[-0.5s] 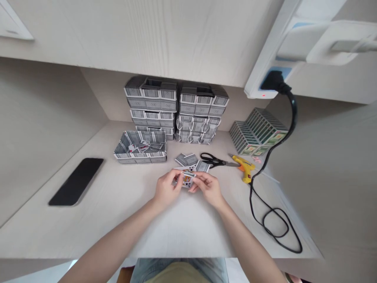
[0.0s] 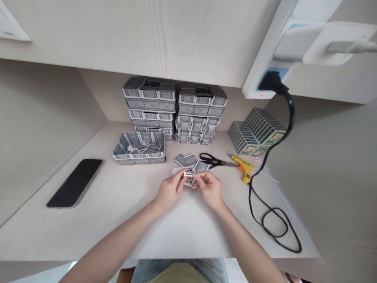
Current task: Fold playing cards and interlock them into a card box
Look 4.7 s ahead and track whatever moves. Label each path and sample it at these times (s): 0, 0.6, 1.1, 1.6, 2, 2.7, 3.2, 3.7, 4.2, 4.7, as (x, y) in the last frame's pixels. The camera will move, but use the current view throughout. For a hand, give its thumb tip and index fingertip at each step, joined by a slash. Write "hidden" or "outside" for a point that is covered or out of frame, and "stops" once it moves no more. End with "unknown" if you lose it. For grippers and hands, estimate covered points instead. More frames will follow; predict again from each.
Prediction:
left hand: (185, 180)/(188, 171) (185, 182)/(190, 178) (186, 183)/(190, 180) (186, 182)/(188, 183) (183, 176)/(186, 171) (185, 180)/(191, 175) (178, 175)/(182, 171) (182, 177)/(184, 173) (193, 194)/(189, 191) (187, 190)/(186, 190)
right hand: (196, 177)/(196, 178) (197, 179)/(194, 180) (196, 178)/(195, 180) (197, 181)/(193, 183) (194, 180)/(195, 174) (195, 178)/(189, 177) (195, 177)/(190, 176) (204, 171)/(197, 168) (203, 172)/(199, 168) (193, 179)/(191, 170)

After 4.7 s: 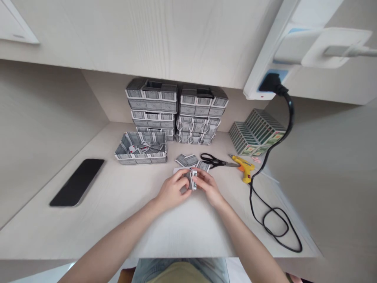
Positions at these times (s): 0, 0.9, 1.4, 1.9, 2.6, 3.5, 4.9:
folded grey-backed playing card pair: (192, 180) (192, 184) (199, 173) (199, 179) (190, 173) (188, 177) (191, 179)
left hand: (189, 190)/(188, 190) (188, 191)/(193, 187) (191, 193)/(191, 184) (193, 188)/(195, 176) (185, 182)/(186, 165) (183, 183)/(186, 168) (191, 186)/(191, 172)
right hand: (194, 178)/(192, 169) (191, 183)/(190, 174) (192, 183)/(198, 167) (192, 186)/(196, 168) (196, 176)/(195, 173) (193, 178)/(196, 180) (191, 184)/(194, 179)

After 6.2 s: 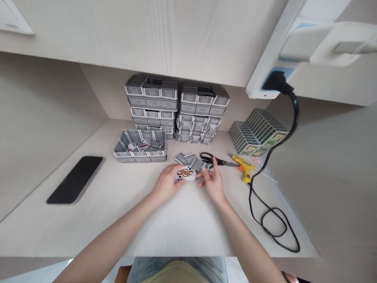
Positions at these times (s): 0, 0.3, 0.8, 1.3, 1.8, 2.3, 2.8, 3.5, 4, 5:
folded grey-backed playing card pair: (199, 165) (197, 157) stops
queen of spades playing card: (185, 174) (185, 170) (182, 164) (181, 162) (183, 167) (187, 170) (187, 173) stops
jack playing card: hidden (190, 176) (187, 176) (189, 172) (195, 171) (196, 172) stops
left hand: (184, 181)/(184, 166) (185, 177)/(181, 165) (181, 172)/(177, 162) (179, 170)/(175, 161) (185, 177)/(181, 163) (183, 176)/(189, 168) (186, 177)/(181, 164) (184, 173)/(184, 176) (184, 171)/(186, 172) (183, 172)/(185, 172)
right hand: (204, 169)/(215, 159) (207, 168)/(204, 165) (187, 185)/(189, 167) (190, 180)/(196, 163) (191, 181)/(201, 162) (193, 179)/(201, 161) (193, 178)/(204, 160) (193, 175)/(193, 175) stops

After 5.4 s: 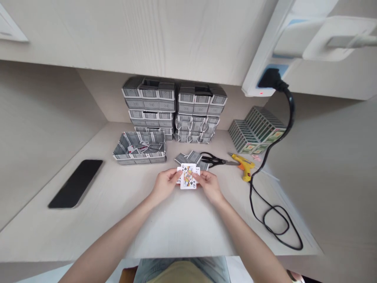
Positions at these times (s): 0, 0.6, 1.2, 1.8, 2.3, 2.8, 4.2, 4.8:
queen of spades playing card: (188, 176) (191, 174) (190, 176) (188, 177) (188, 178) (188, 178) (186, 183) (186, 180)
jack playing card: (197, 174) (200, 172) (199, 174) (197, 174) (197, 174) (198, 175) (193, 184) (195, 179)
left hand: (184, 173)/(186, 171) (183, 172)/(188, 170) (187, 175)/(189, 171) (187, 175)/(185, 176) (186, 176)/(186, 176) (187, 177)/(186, 180) (181, 173)/(179, 182) (184, 174)/(179, 184)
right hand: (194, 175)/(192, 176) (196, 173)/(195, 174) (195, 176)/(195, 179) (194, 176)/(193, 180) (193, 177)/(196, 180) (194, 177)/(197, 180) (188, 185)/(187, 183) (191, 178)/(190, 180)

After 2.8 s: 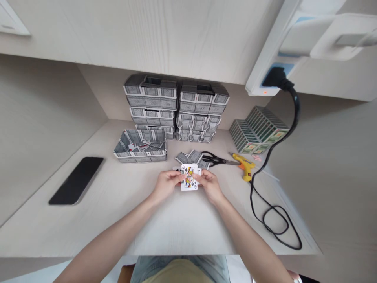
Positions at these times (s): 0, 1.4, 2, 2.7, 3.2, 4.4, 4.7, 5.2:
jack playing card: (199, 174) (193, 183) (195, 178) (197, 173) stops
left hand: (188, 176)/(187, 178) (182, 172)/(180, 181) (185, 173)/(180, 183) (186, 177)/(184, 185) (190, 182)/(188, 189) (187, 184)/(191, 176) stops
right hand: (194, 176)/(197, 179) (189, 184)/(188, 182) (192, 177)/(190, 179) (197, 174)/(192, 174) (198, 176)/(196, 174) (196, 177)/(194, 178) (198, 176)/(196, 176) (200, 175)/(197, 176)

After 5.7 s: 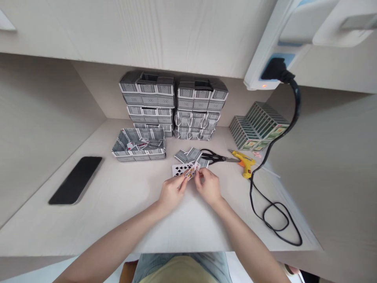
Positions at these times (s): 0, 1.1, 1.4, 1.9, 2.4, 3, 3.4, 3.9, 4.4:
queen of spades playing card: (191, 171) (191, 170) (185, 168) (187, 176) (181, 178) (180, 177) (184, 176) (186, 176) (188, 164)
jack playing card: (197, 168) (198, 168) (192, 167) (192, 176) (191, 175) (190, 174) (190, 173) (192, 174) hidden
left hand: (187, 180)/(190, 175) (186, 178)/(186, 182) (182, 173)/(182, 177) (185, 177)/(182, 186) (191, 179)/(188, 174) (187, 175)/(184, 172) (179, 172)/(183, 173) (181, 168)/(183, 166) (183, 156)/(186, 154)
right hand: (197, 174)/(196, 176) (196, 174)/(196, 179) (194, 174)/(190, 175) (191, 180)/(197, 181) (182, 185)/(189, 188) (183, 182)/(188, 193) (189, 178)/(190, 171) (193, 168)/(193, 167) (195, 158)/(194, 157)

